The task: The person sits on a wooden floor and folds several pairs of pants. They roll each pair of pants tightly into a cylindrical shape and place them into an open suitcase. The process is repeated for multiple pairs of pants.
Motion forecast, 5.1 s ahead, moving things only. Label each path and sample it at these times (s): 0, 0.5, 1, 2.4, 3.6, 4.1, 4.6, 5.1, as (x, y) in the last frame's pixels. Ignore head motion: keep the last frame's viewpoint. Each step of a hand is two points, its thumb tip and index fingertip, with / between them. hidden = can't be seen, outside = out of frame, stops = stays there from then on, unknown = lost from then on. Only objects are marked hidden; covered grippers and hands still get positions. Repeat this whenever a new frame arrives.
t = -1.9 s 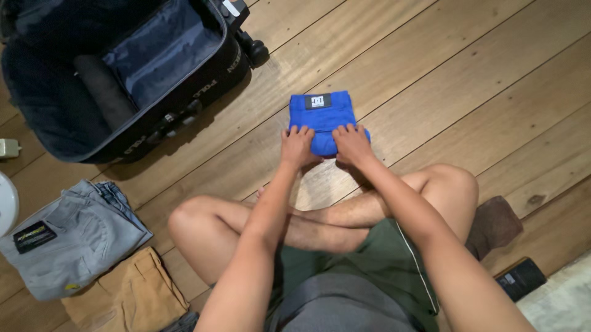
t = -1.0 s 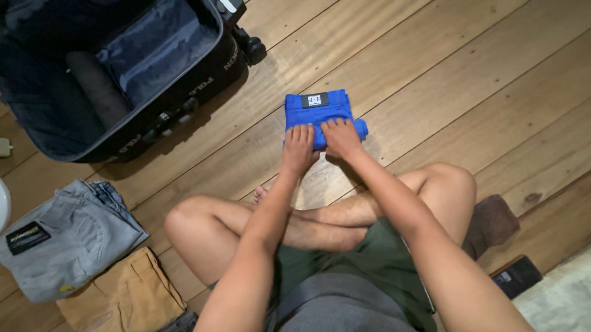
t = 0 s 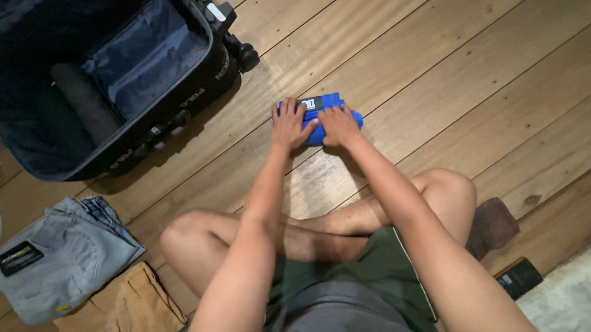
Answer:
bright blue shorts: (317, 122) (314, 121) (317, 114) (309, 167) (235, 195) (158, 146) (80, 60) (141, 85)
left hand: (317, 122)/(304, 104) (308, 101)/(302, 90) (303, 82)/(296, 93) (304, 166)/(298, 151) (246, 168)/(234, 144) (105, 124)/(102, 130) (118, 135)/(125, 145) (118, 137)/(125, 148)
right hand: (326, 137)/(322, 117) (314, 107)/(315, 90) (313, 92)/(318, 93) (314, 175)/(310, 141) (268, 188)/(249, 144) (197, 142)/(194, 123) (118, 71)/(126, 59) (162, 96)/(178, 85)

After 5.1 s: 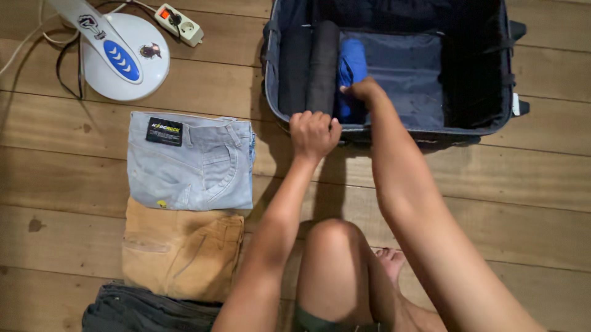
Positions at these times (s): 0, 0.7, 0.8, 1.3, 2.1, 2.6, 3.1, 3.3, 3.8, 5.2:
bright blue shorts: (352, 76) (342, 84) (341, 81) (362, 54) stops
left hand: (336, 118)/(327, 127) (330, 116)/(322, 125) (329, 117)/(322, 126) (327, 113)/(319, 121) (312, 181)/(298, 162) (268, 315)/(259, 309) outside outside outside outside
right hand: (342, 89)/(357, 91) (329, 102)/(341, 112) (328, 99)/(345, 100) (333, 97)/(348, 79) (346, 247)/(343, 237) outside (256, 323)/(252, 310) (260, 322)/(255, 311) (264, 318)/(258, 306) (267, 298)/(262, 278)

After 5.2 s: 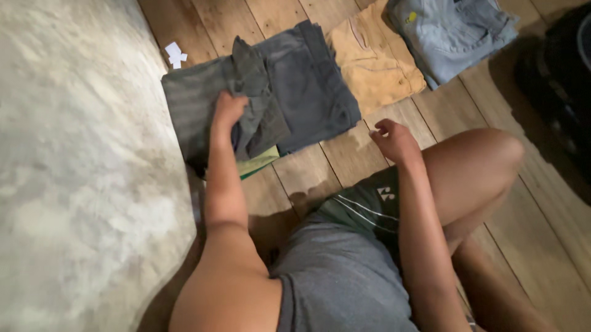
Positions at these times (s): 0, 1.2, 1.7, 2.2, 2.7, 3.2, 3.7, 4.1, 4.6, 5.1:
gray-green plaid shorts: (226, 103) (375, 77) outside outside outside outside outside outside outside outside
left hand: (244, 97)/(238, 95) (345, 64)/(348, 66) (570, 312)/outside outside (559, 273)/(550, 278) (477, 225)/(475, 220) (486, 255)/(508, 253) (489, 255)/(508, 252) (494, 267)/(499, 253) (507, 276)/(524, 273)
right hand: (372, 134)/(378, 125) (441, 132)/(408, 115) (551, 307)/(540, 267) outside outside outside outside outside outside outside

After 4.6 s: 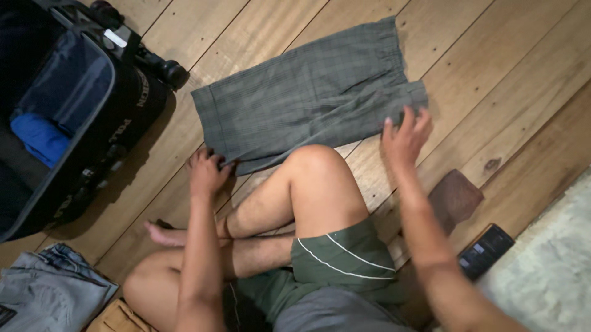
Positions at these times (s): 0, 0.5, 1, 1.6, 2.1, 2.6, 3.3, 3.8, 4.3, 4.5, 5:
gray-green plaid shorts: (305, 97) (295, 84) (266, 56) (279, 63) (301, 41) (295, 26) (286, 22) (273, 41) stops
left hand: (236, 164)/(223, 157) (237, 156)/(227, 138) (254, 159)/(240, 137) (239, 131)/(202, 127) outside (305, 105)/(278, 86) (287, 126)/(278, 107) (231, 176)/(231, 179) (312, 192)/(307, 188) (305, 189)/(297, 193) (274, 147)/(266, 126)
right hand: (387, 122)/(406, 107) (349, 84)/(368, 58) (313, 16)/outside outside (378, 85)/(387, 80) (299, 137)/(286, 134) (357, 165)/(358, 157) (359, 172)/(362, 156) (457, 128)/(457, 115) (379, 130)/(377, 117) (322, 155)/(324, 143)

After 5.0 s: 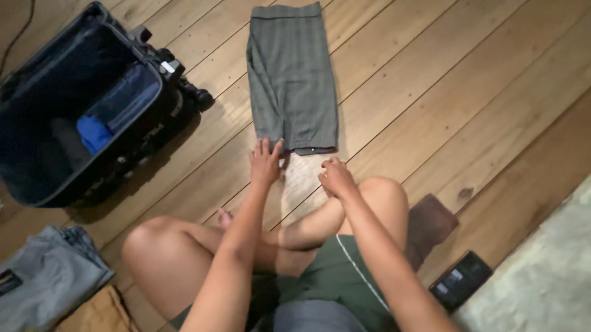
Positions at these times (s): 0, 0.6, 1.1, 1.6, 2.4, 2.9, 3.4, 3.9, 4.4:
gray-green plaid shorts: (292, 78) (287, 76) (284, 81) (287, 88) (296, 92) (294, 100) (295, 111) (295, 116) (297, 117)
left hand: (281, 159)/(277, 139) (233, 145)/(241, 138) (246, 143)/(246, 144) (247, 151)/(239, 151) (283, 168)/(282, 164) (282, 170)/(283, 168) (287, 173)/(285, 171) (285, 177)/(286, 170) (291, 179)/(290, 177)
right hand: (321, 175)/(323, 166) (321, 168)/(325, 158) (323, 148)/(327, 136) (329, 159)/(330, 149) (337, 158)/(334, 150) (311, 176)/(310, 162) (310, 173)/(311, 168) (309, 167)/(309, 164) (309, 162)/(312, 160)

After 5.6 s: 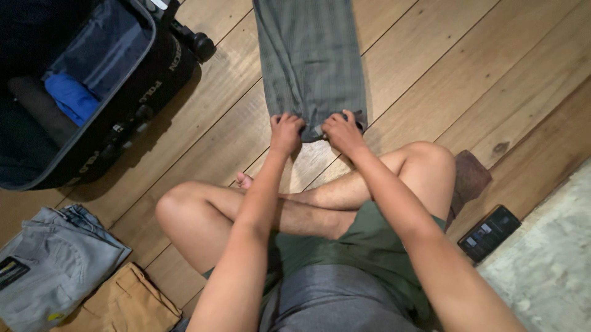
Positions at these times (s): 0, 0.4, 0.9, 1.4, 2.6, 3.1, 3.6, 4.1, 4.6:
gray-green plaid shorts: (310, 63) (312, 62) (310, 62) (310, 65) (308, 59) (308, 55) (307, 54) (303, 56) (303, 52)
left hand: (299, 128)/(303, 127) (309, 140)/(304, 129) (304, 132)/(307, 127) (304, 129)/(305, 128) (301, 137)/(301, 126) (298, 134)/(299, 123) (299, 132)/(297, 124) (296, 121)/(295, 119) (294, 118)/(292, 117)
right hand: (327, 136)/(325, 131) (328, 127)/(325, 127) (325, 131)/(321, 127) (318, 148)/(310, 132) (319, 128)/(314, 127) (319, 134)/(314, 128) (335, 127)/(327, 121) (332, 136)/(327, 123) (331, 117)/(332, 111)

